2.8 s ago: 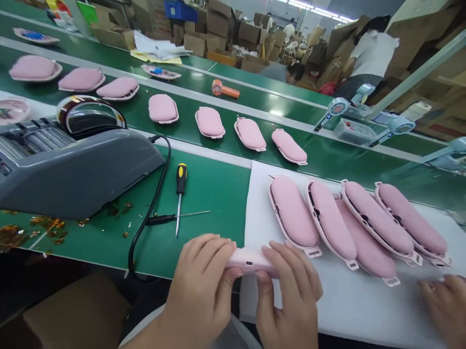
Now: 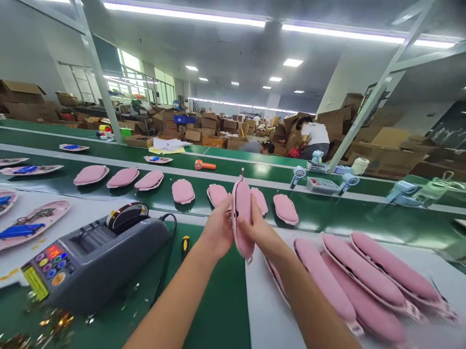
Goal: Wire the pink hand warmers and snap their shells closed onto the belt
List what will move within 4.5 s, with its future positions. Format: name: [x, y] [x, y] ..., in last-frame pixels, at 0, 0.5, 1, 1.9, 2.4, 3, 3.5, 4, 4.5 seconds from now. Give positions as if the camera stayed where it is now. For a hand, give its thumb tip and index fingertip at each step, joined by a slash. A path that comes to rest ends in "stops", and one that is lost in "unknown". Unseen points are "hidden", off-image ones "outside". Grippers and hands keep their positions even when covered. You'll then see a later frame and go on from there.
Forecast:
pink hand warmer: [242, 217] [241, 335] [237, 345] outside [246, 346] [248, 348] [244, 340] [250, 340] [253, 345]
left hand: [236, 198]/[238, 203] [222, 276]/[243, 284] [223, 277]/[255, 304] [236, 297]/[248, 284] [235, 286]/[245, 274] [244, 297]/[245, 270] [242, 292]/[244, 270] [240, 294]/[245, 269] [242, 296]/[247, 267]

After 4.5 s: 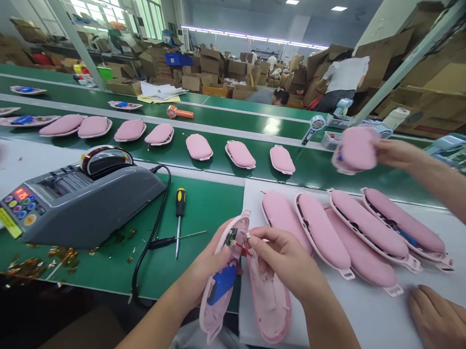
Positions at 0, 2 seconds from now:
pink hand warmer: [242, 279] [235, 286]
left hand: [229, 245]/[240, 218] [230, 227]/[237, 229]
right hand: [246, 236]/[244, 247] [121, 212]/[143, 216]

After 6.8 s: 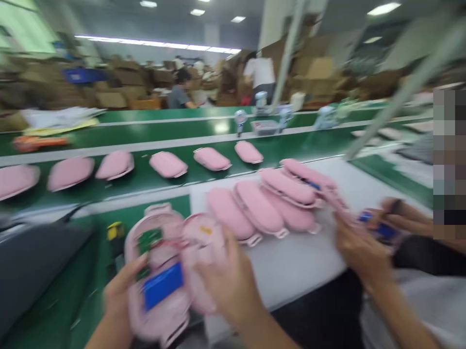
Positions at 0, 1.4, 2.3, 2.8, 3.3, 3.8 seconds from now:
pink hand warmer: [175, 269] [171, 265] [175, 261] [164, 263] [164, 268] [154, 278]
left hand: [149, 253]/[171, 249] [159, 238]/[150, 235] [150, 270]/[153, 229] [154, 269]/[170, 255] [151, 258]/[139, 228] [142, 256]/[153, 234]
right hand: [242, 241]/[249, 219] [182, 295]/[195, 246] [189, 274]/[189, 236] [173, 269]/[178, 236] [175, 270]/[175, 241] [167, 265]/[163, 245]

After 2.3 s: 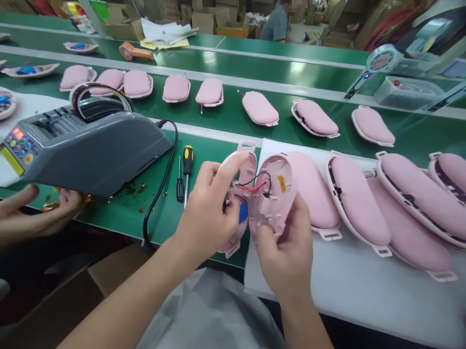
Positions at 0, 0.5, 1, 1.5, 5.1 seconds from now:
pink hand warmer: [255, 199] [243, 195] [243, 199] [232, 203] [215, 294]
left hand: [228, 193]/[247, 153] [233, 194]/[248, 189] [231, 182]/[232, 146] [231, 176]/[238, 161] outside/[258, 219]
right hand: [263, 219]/[276, 182] [253, 205]/[264, 175] [253, 206]/[258, 179] [250, 198]/[247, 176] [268, 195]/[238, 250]

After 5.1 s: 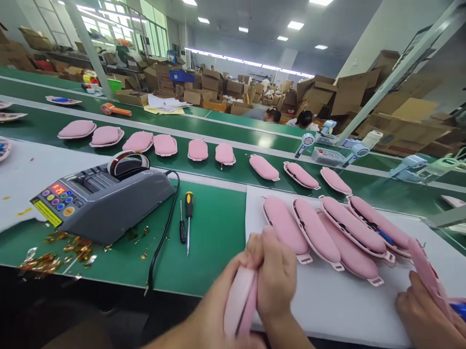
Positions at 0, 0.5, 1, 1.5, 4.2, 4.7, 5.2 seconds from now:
pink hand warmer: [242, 299] [247, 310] [258, 263] [248, 268] [267, 166] stops
pink hand warmer: [225, 154] [225, 154] [225, 154] [225, 154] [226, 180] [239, 247] [231, 256]
left hand: [259, 315]/[257, 247] [250, 245]/[273, 256] [238, 273]/[252, 260] [233, 270]/[244, 258] [227, 176]/[225, 171] [244, 247]/[233, 232] unknown
right hand: [265, 226]/[251, 266] [263, 237]/[256, 273] [290, 251]/[277, 248] [255, 270]/[254, 261] unknown

